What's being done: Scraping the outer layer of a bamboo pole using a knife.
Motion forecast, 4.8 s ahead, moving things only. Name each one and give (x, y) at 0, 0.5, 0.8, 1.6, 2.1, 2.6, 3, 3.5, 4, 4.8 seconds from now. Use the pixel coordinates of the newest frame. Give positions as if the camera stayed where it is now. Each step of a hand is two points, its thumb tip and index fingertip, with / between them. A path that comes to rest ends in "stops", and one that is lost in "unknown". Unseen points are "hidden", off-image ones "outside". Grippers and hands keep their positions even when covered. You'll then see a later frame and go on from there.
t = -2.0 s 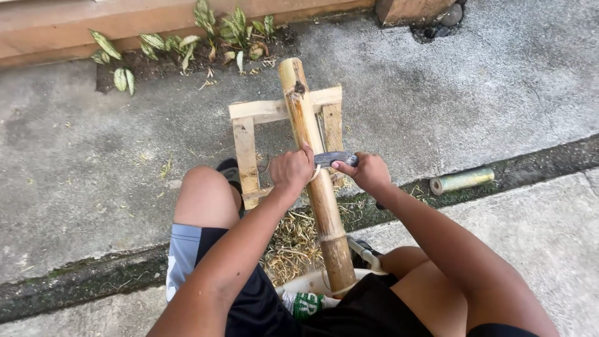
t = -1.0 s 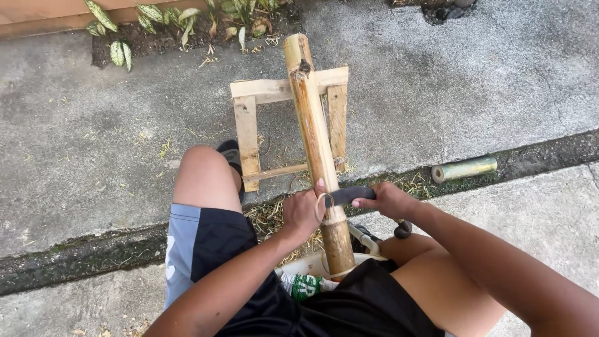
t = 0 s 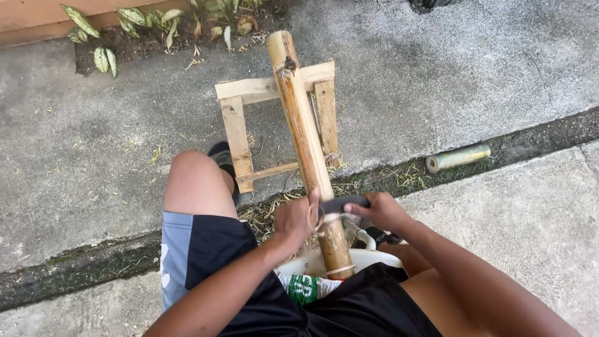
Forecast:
curved dark metal knife: (343, 203) (321, 109) (319, 102) (319, 117) (319, 122) (321, 130) (323, 139) (325, 153) (329, 177) (340, 210)
left hand: (317, 194)/(312, 222) (300, 87)/(290, 116) (297, 77)/(287, 104) (294, 97)/(286, 126) (295, 103)/(286, 132) (295, 110)/(287, 140) (297, 122)/(288, 151) (300, 137)/(293, 164) (305, 163)/(297, 187) (316, 199)/(308, 220)
right hand: (347, 214)/(359, 215) (320, 115)/(340, 134) (317, 106)/(338, 126) (314, 122)/(334, 138) (315, 128)/(332, 142) (315, 136)/(332, 149) (317, 145)/(334, 159) (321, 159)/(339, 171) (328, 184)/(345, 192) (339, 218)/(359, 224)

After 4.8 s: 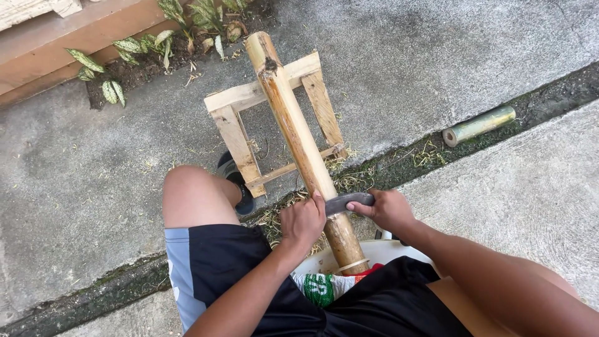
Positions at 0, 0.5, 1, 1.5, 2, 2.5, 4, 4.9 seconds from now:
curved dark metal knife: (348, 200) (321, 154) (321, 164) (331, 184) (314, 160) (337, 194) (317, 172) (330, 188)
left hand: (319, 194)/(316, 216) (294, 141)/(289, 170) (295, 152)/(289, 177) (306, 173)/(298, 199) (291, 149)/(280, 172) (317, 191)/(305, 207) (298, 162)/(286, 181) (314, 183)/(297, 197)
right hand: (348, 208)/(373, 211) (319, 161)/(339, 167) (319, 169)/(341, 177) (329, 191)/(347, 195) (312, 167)/(332, 173) (334, 203)/(348, 203) (314, 180)/(333, 183) (325, 194)/(335, 192)

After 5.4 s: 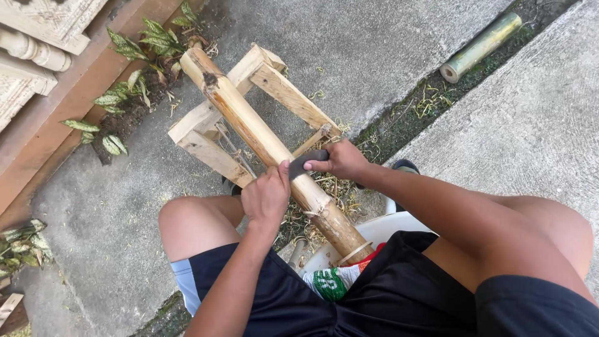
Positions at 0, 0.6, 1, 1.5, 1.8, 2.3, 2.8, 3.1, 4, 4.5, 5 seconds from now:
curved dark metal knife: (307, 160) (332, 183) (302, 151) (314, 167) (305, 153) (329, 174) (304, 156) (312, 164) (313, 162) (342, 182) (329, 171)
left hand: (285, 163)/(277, 183) (311, 191)/(302, 210) (282, 152)/(271, 173) (299, 167)/(287, 190) (288, 151)/(276, 173) (313, 180)/(302, 200) (284, 158)/(277, 179) (287, 167)/(287, 188) (280, 158)/(289, 182) (309, 183)/(321, 213) (299, 172)/(311, 202)
right hand: (307, 170)/(324, 163) (332, 193)/(346, 184) (300, 157)/(318, 156) (310, 169)/(324, 173) (303, 156)/(322, 162) (325, 179)/(330, 175) (301, 161)/(327, 161) (310, 172)/(338, 168) (312, 167)/(344, 165) (341, 187)/(368, 180) (331, 176)/(359, 168)

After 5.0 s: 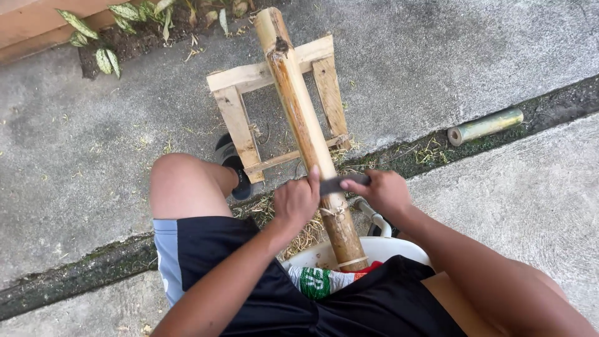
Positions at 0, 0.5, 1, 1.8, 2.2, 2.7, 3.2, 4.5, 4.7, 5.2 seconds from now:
curved dark metal knife: (343, 182) (350, 195) (344, 203) (345, 185) (347, 180) (353, 195) (351, 181) (355, 190) (353, 186) (356, 190)
left hand: (317, 171)/(312, 203) (323, 183)/(315, 217) (320, 192)/(312, 224) (327, 180)/(311, 212) (331, 177)/(313, 209) (337, 194)/(317, 219) (335, 179)/(316, 207) (342, 191)/(322, 218) (341, 184)/(321, 211) (344, 193)/(324, 216)
right hand: (344, 188)/(367, 191) (349, 199)/(373, 201) (345, 206)/(371, 207) (343, 192)/(359, 190) (344, 184)/(360, 185) (348, 201)/(362, 197) (348, 191)/(364, 190) stops

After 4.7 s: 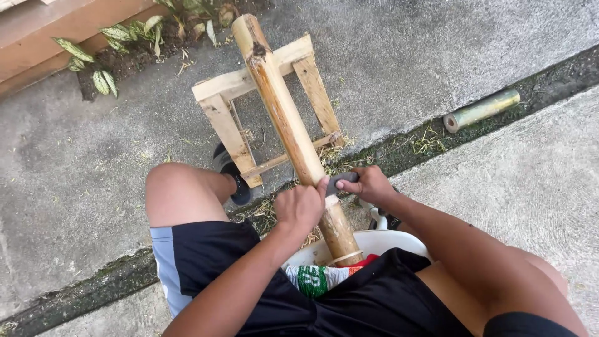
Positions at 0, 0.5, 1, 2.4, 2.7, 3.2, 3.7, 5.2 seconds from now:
curved dark metal knife: (341, 180) (344, 184) (345, 183) (287, 58) (285, 56) (285, 57) (287, 55) (293, 61)
left hand: (327, 179)/(310, 208) (330, 188)/(313, 213) (330, 186)/(314, 215) (257, 45)/(263, 70) (251, 40)/(262, 66) (249, 45)/(257, 69) (252, 45)/(262, 74) (258, 53)/(266, 81)
right hand: (336, 186)/(349, 182) (339, 188)/(351, 184) (342, 190)/(355, 184) (285, 62)/(319, 69) (283, 59)/(318, 64) (282, 62)/(318, 63) (282, 61)/(317, 66) (289, 67)/(324, 73)

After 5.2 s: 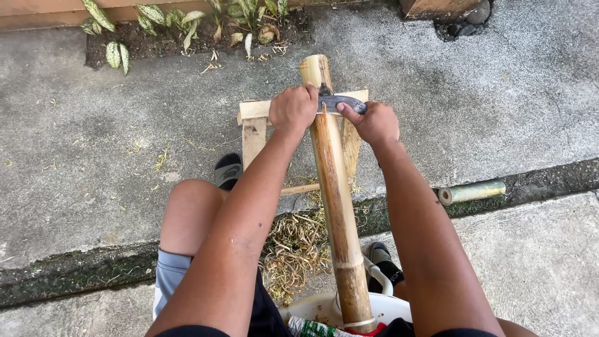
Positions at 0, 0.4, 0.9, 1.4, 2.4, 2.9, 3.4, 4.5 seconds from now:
curved dark metal knife: (341, 103) (341, 106) (341, 114) (344, 127) (345, 157) (349, 173) (355, 193) (364, 233)
left hand: (310, 83)/(306, 110) (311, 86)/(305, 114) (310, 94)/(305, 118) (312, 109)/(307, 137) (317, 144)/(305, 165) (318, 156)/(311, 176) (324, 175)/(317, 197) (338, 218)/(329, 241)
right hand: (337, 108)/(364, 123) (337, 110)/(363, 125) (338, 118)/(363, 132) (339, 133)/(362, 147) (341, 164)/(363, 174) (344, 180)/(367, 187) (348, 199)/(373, 206) (362, 239)/(387, 242)

